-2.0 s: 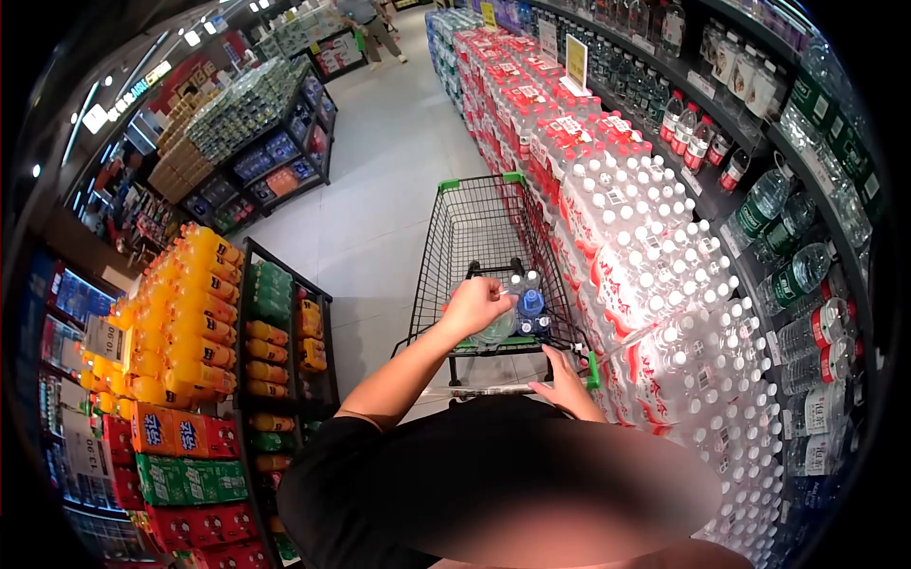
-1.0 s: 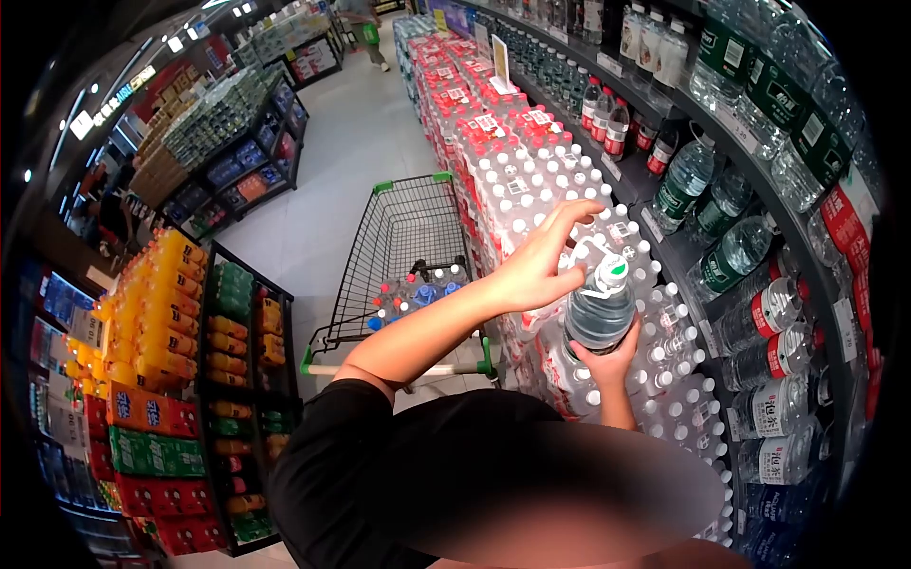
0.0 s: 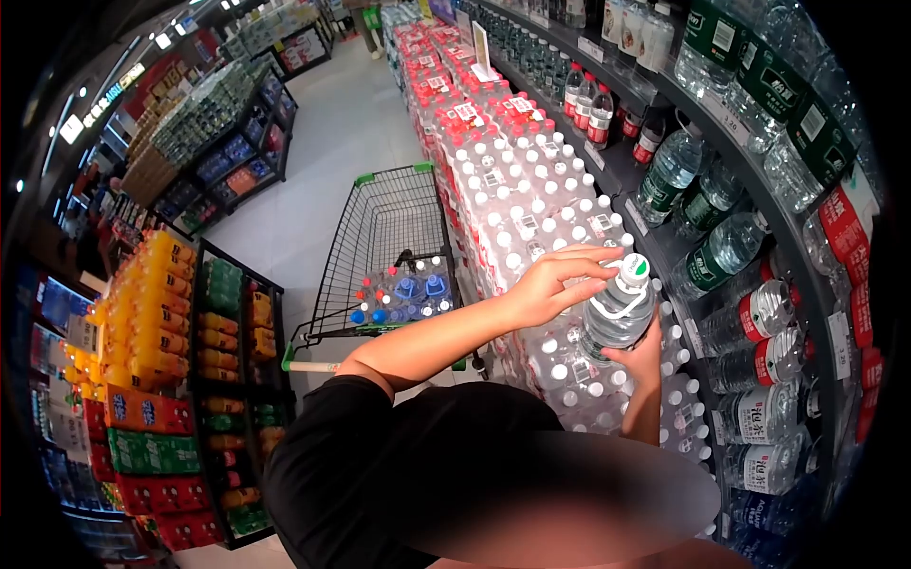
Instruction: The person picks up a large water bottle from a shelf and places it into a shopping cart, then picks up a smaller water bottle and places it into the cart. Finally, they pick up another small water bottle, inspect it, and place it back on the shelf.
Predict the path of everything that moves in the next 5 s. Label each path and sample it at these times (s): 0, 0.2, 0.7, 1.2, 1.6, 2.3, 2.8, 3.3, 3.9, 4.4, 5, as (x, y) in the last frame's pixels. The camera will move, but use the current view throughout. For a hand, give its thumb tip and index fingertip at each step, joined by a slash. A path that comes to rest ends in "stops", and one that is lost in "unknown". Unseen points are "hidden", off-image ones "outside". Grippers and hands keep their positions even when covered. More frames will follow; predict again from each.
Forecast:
large green-label water bottle: (619, 310) (627, 313) (647, 309) (622, 289) (613, 283) (610, 285) (603, 291) (599, 303) (597, 301) (596, 296) (613, 290)
left hand: (598, 287)/(617, 265) (622, 283)/(635, 240) (648, 364)/(646, 274) (630, 310)/(637, 242) (621, 295)/(628, 238) (617, 293)/(626, 236) (603, 302)/(614, 248) (593, 318)/(605, 255) (591, 316)/(599, 253) (584, 316)/(594, 250) (600, 329)/(607, 257)
right hand: (603, 350)/(637, 290) (612, 352)/(642, 293) (597, 343)/(661, 316) (682, 442)/(692, 423) outside outside (703, 485)/(710, 474) (651, 415)/(643, 415) (639, 414)/(636, 407) (647, 389)/(633, 391) (586, 316)/(631, 273)

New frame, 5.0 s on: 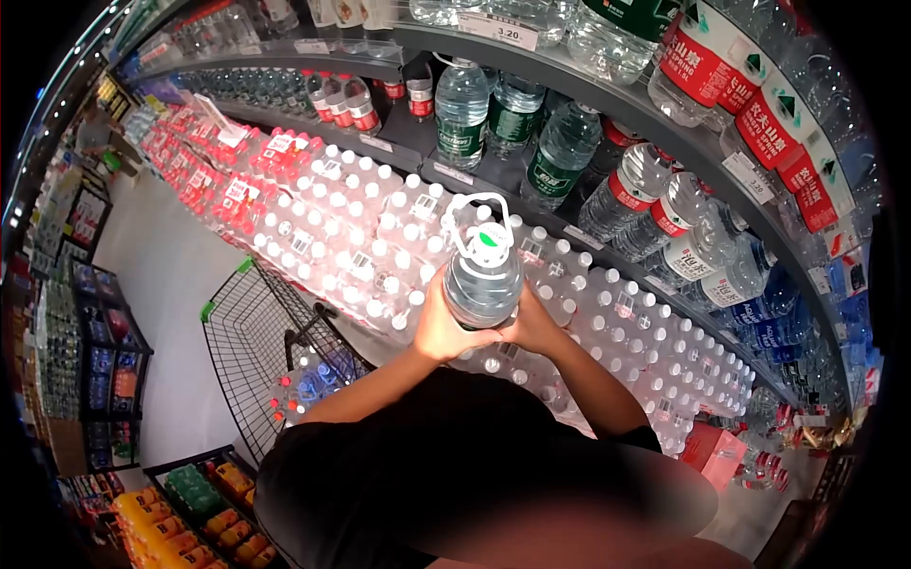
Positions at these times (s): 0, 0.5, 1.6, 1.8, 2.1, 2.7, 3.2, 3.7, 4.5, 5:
large green-label water bottle: (483, 282) (528, 166) (515, 135) stops
wire shopping cart with green trim: (270, 356) (270, 356) (270, 356) (270, 356) (270, 356) (270, 356) (273, 380) (287, 395) (306, 404) (319, 420)
left hand: (499, 337)/(454, 262) (501, 187)/(498, 117) (480, 198)/(477, 180) (453, 245)/(449, 258) (426, 272)/(430, 277) (295, 440)/(285, 432) (343, 461)/(339, 465) (345, 509)/(347, 504) (335, 509)/(339, 509) (359, 534)/(350, 528)
right hand: (476, 335)/(489, 259) (499, 183)/(529, 155) (560, 333)/(562, 323) (584, 366)/(581, 360) (559, 360)/(555, 354) (487, 395)/(488, 398) (408, 451)/(405, 451) (413, 497)/(418, 491) (427, 507)/(403, 489) (456, 473)/(427, 468)

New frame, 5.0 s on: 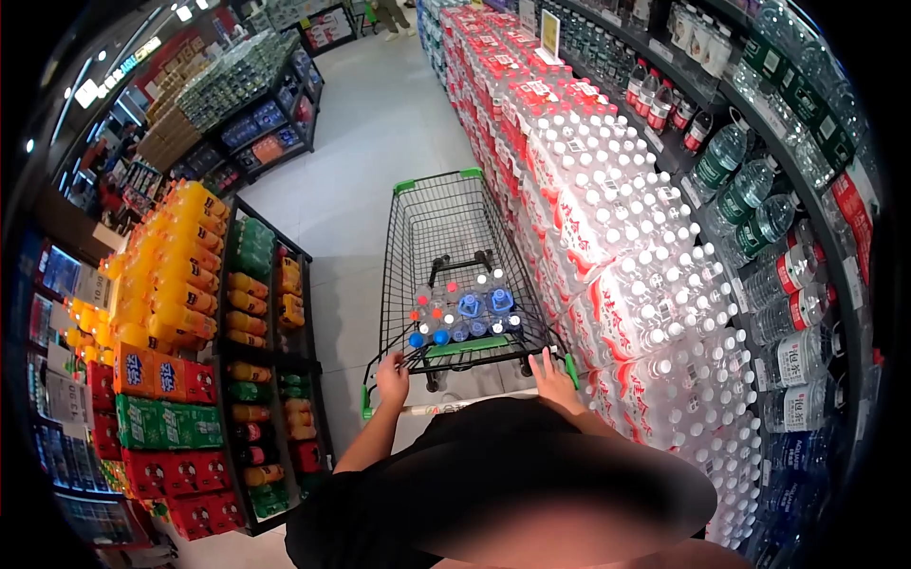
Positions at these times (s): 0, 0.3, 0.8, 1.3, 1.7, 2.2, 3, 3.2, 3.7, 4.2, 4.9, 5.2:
small red-capped water bottle: (424, 294) (424, 294) (424, 294) (424, 294) (424, 294) (424, 294) (424, 294) (424, 294) (424, 294) (424, 294) (407, 170) (415, 134)
wire shopping cart with green trim: (453, 273) (453, 275) (431, 248) (401, 200) (395, 177) (411, 163) (424, 152) (425, 151) (427, 156) (437, 154) stops
left hand: (401, 368)/(402, 356) (410, 381)/(411, 374) (397, 325)/(405, 324) (380, 258)/(384, 256) (377, 229)/(381, 231) (388, 210)/(393, 212) (401, 187)/(399, 185) (402, 186)/(403, 185) (409, 196)/(407, 193) (405, 185)/(403, 182) (408, 174)/(402, 180) (404, 135)/(396, 140)
right hand: (540, 385)/(531, 356) (549, 376)/(532, 357) (525, 332)/(512, 318) (467, 280)/(464, 266) (459, 235)/(456, 232) (500, 208)/(495, 211) (513, 178)/(509, 177) (506, 172)/(502, 176) (495, 179)/(490, 188) (486, 197)/(485, 205) (484, 196)/(484, 203) (475, 170)/(479, 171)

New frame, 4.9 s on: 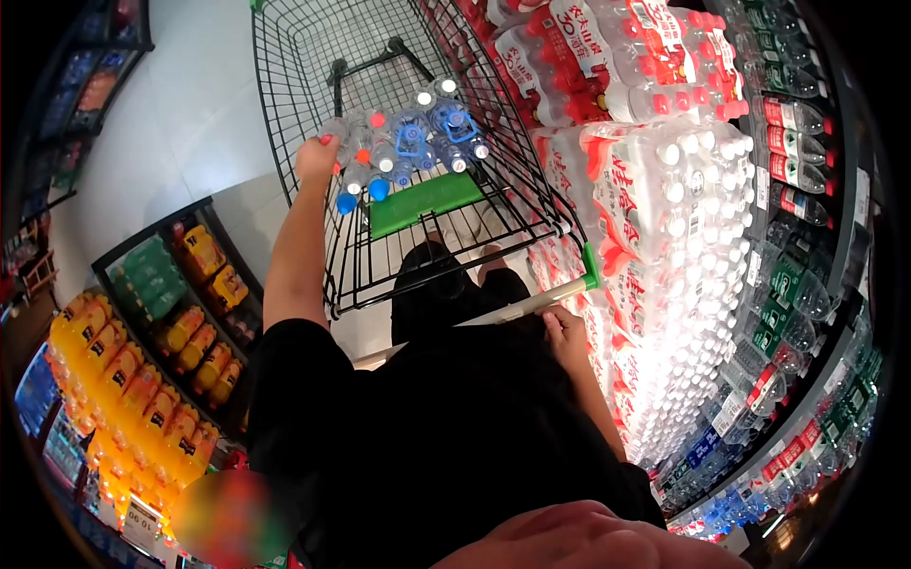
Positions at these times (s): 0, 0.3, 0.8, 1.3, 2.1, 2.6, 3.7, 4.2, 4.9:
small red-capped water bottle: (332, 135) (363, 147) (548, 305) (711, 335) (797, 240) (794, 200) (798, 207) stops
left hand: (336, 140)/(324, 147) (342, 176)/(319, 182) (597, 380)/(607, 353) (518, 256)/(517, 213) (545, 267)/(537, 260) (547, 279)/(539, 267) (503, 274)/(488, 269) (435, 262)/(425, 255) (371, 175)/(369, 165)
right hand: (545, 313)/(539, 314) (546, 302)/(549, 288) (562, 385)/(584, 318) (715, 350)/(714, 337) (791, 242)/(810, 248) (790, 204)/(799, 200) (777, 252)/(790, 255) (649, 296)/(671, 273) (546, 246)/(551, 235)

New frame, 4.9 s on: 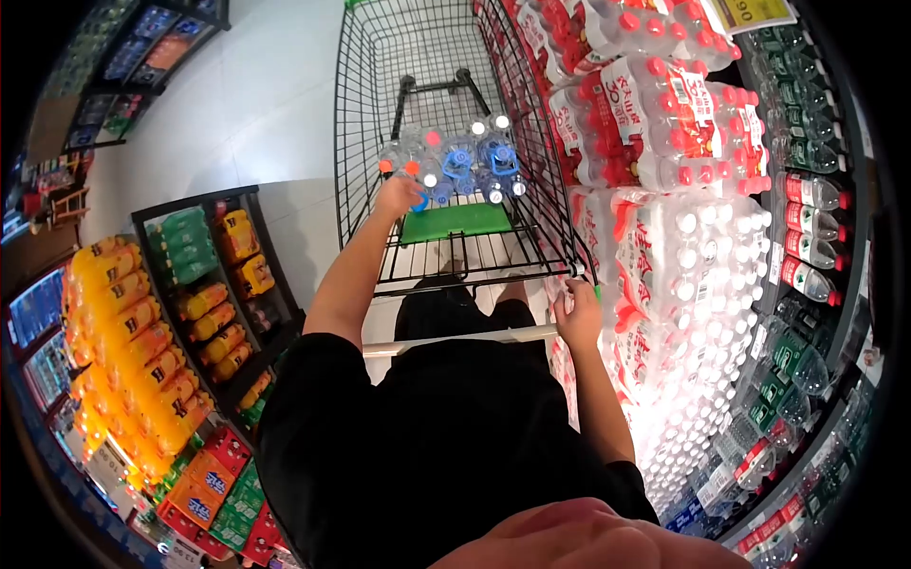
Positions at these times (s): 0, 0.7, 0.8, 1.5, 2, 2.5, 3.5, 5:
small red-capped water bottle: (433, 141) (433, 141) (433, 141) (427, 153) (614, 326) (742, 385) (798, 335) (804, 310)
left hand: (419, 201)/(419, 192) (436, 157)/(423, 137) (446, 151)/(433, 128) (418, 166)/(417, 146) (568, 332)/(583, 296) (675, 334)/(684, 317) (652, 331)/(656, 326) (486, 286)/(493, 277)
right hand: (563, 293)/(570, 284) (568, 297)/(568, 293) (567, 299)/(568, 294) (569, 300)/(577, 302) (611, 358)/(659, 337) (726, 400)/(737, 371) (794, 319)/(802, 340) (663, 302)/(683, 292)

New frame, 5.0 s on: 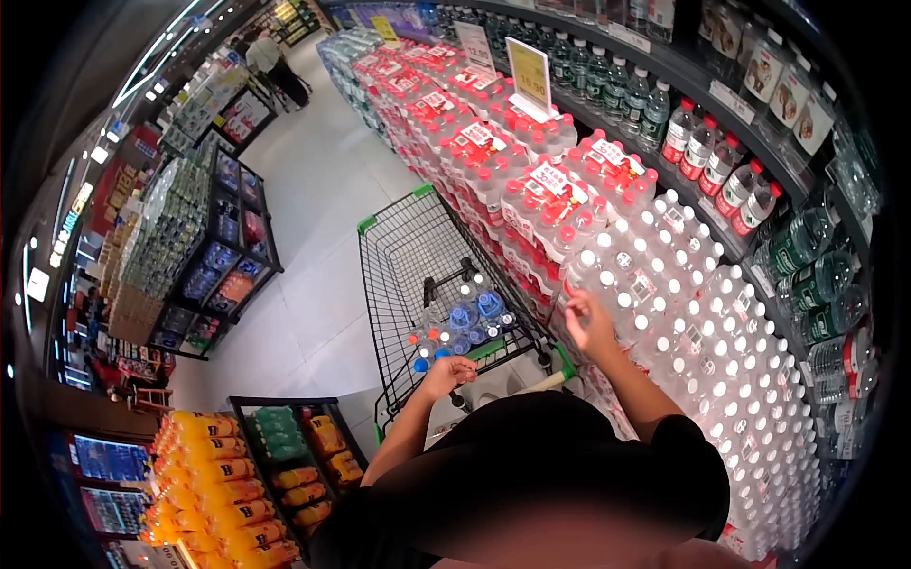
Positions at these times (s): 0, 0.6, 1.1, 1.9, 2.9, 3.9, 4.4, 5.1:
wire shopping cart with green trim: (434, 292) (418, 289) (416, 295) (451, 325) (453, 357) (386, 304) (373, 282) (362, 249)
left hand: (472, 375)/(475, 369) (432, 412)/(432, 411) (406, 407)/(402, 409) (454, 457)/(445, 464) (491, 485)/(467, 468) (380, 405)/(366, 391) (361, 371)/(349, 357) (351, 320)/(340, 310)
right hand: (572, 311)/(578, 294) (511, 359)/(515, 358) (505, 366)/(512, 364) (550, 436)/(533, 394) (584, 432)/(576, 419) (475, 378)/(471, 361) (451, 346)/(451, 334) (435, 288)/(436, 280)

